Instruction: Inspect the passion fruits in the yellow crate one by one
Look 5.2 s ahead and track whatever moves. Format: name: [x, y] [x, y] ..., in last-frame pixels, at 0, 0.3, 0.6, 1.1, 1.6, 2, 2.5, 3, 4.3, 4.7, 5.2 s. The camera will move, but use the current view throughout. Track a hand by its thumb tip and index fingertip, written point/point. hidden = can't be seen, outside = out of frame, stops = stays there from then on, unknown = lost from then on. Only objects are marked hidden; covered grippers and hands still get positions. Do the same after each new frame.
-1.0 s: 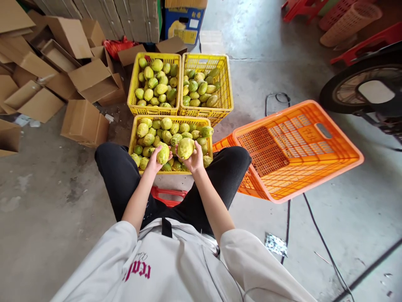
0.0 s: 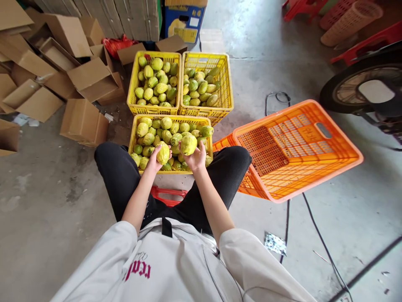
larger yellow-green bumpy fruit: [188, 144] [193, 144] [190, 148] [189, 144] [190, 148] [191, 146] [198, 147] [187, 145] [184, 149] stops
right hand: [198, 139]/[190, 137] [201, 139]/[193, 136] [196, 140]/[189, 138] [197, 140]/[189, 136] [196, 139]/[191, 139] [200, 142]/[192, 137] [206, 140]/[200, 139] [197, 141]/[190, 136] [189, 141]/[184, 141] [190, 138]/[182, 140] [190, 139]/[187, 138]

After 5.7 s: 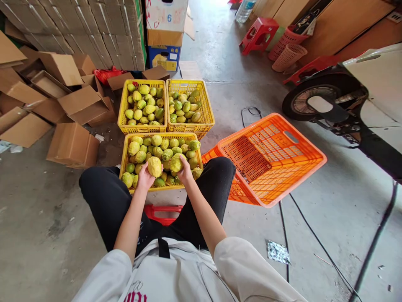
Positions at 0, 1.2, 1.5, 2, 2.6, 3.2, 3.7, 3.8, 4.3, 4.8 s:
left hand: [148, 161]/[152, 158] [147, 162]/[152, 159] [150, 162]/[154, 160] [145, 161]/[153, 160] [154, 164]/[155, 161] [156, 164]/[156, 162] [152, 165]/[154, 163] [154, 164]/[155, 163] [157, 164]/[156, 162] [150, 160]/[155, 159]
right hand: [180, 156]/[179, 155] [180, 156]/[174, 155] [176, 157]/[172, 157] [176, 159]/[171, 156] [178, 156]/[172, 158] [176, 157]/[172, 157] [176, 159]/[172, 158] [178, 159]/[172, 157] [170, 159]/[167, 160] [174, 160]/[169, 158]

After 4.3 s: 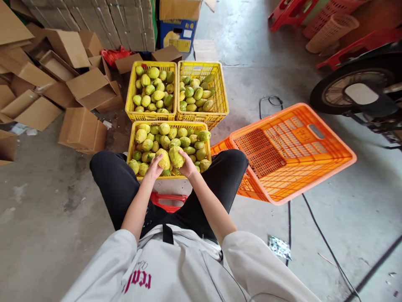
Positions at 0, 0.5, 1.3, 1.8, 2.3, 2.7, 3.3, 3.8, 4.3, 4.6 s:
larger yellow-green bumpy fruit: [177, 157] [177, 155] [176, 159] [174, 158] [179, 153] [183, 149] [179, 155] [185, 154] [179, 154] [182, 148]
left hand: [163, 153]/[162, 151] [156, 149]/[161, 147] [159, 151]/[162, 148] [162, 152]/[161, 151] [162, 151]/[161, 152] [157, 149]/[162, 147] [158, 151]/[161, 149] [152, 147]/[158, 146] stops

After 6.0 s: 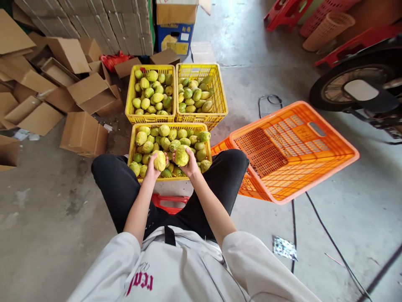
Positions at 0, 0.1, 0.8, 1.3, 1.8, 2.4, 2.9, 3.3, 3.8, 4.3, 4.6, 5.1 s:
right hand: [184, 147]/[180, 147] [183, 148]/[179, 147] [188, 146]/[182, 147] [192, 147]/[185, 142] [189, 145]/[182, 146] [191, 145]/[182, 143] [186, 146]/[181, 147] stops

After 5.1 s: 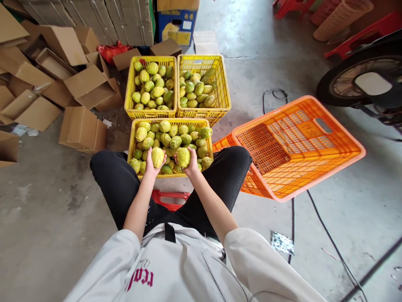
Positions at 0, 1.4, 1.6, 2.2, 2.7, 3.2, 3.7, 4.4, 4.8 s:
larger yellow-green bumpy fruit: [183, 157] [187, 154] [184, 156] [182, 152] [190, 152] [183, 150] [186, 153] [184, 148] [184, 152]
left hand: [150, 146]/[160, 148] [154, 149]/[160, 149] [154, 151]/[160, 152] [153, 149]/[158, 144] [161, 150]/[163, 148] [155, 148]/[160, 143] [157, 147]/[161, 147] [154, 147]/[162, 146] [160, 148]/[162, 148]
right hand: [188, 144]/[182, 150] [192, 143]/[184, 147] [189, 145]/[182, 149] [189, 145]/[184, 144] [197, 142]/[186, 143] [192, 144]/[185, 141] [193, 143]/[185, 143] [193, 142]/[186, 140] [190, 142]/[183, 143]

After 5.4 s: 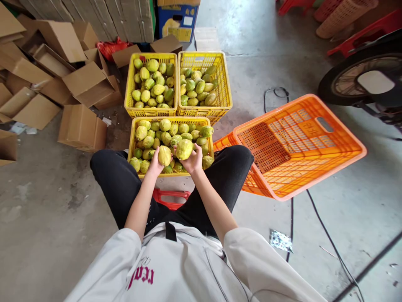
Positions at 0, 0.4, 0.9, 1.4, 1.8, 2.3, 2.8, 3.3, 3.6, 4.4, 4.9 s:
yellow-green bumpy fruit: [165, 156] [163, 157] [160, 159] [164, 155] [161, 156] [161, 158] [160, 158] [161, 153] [161, 156] [158, 157] [156, 152]
left hand: [160, 146]/[165, 148] [162, 149]/[162, 148] [159, 148]/[162, 150] [157, 147]/[163, 146] [158, 148]/[161, 148] [158, 148]/[164, 149] [156, 148]/[163, 149] [155, 149]/[160, 143] [156, 148]/[160, 146] [149, 151]/[159, 147] [149, 146]/[156, 145]

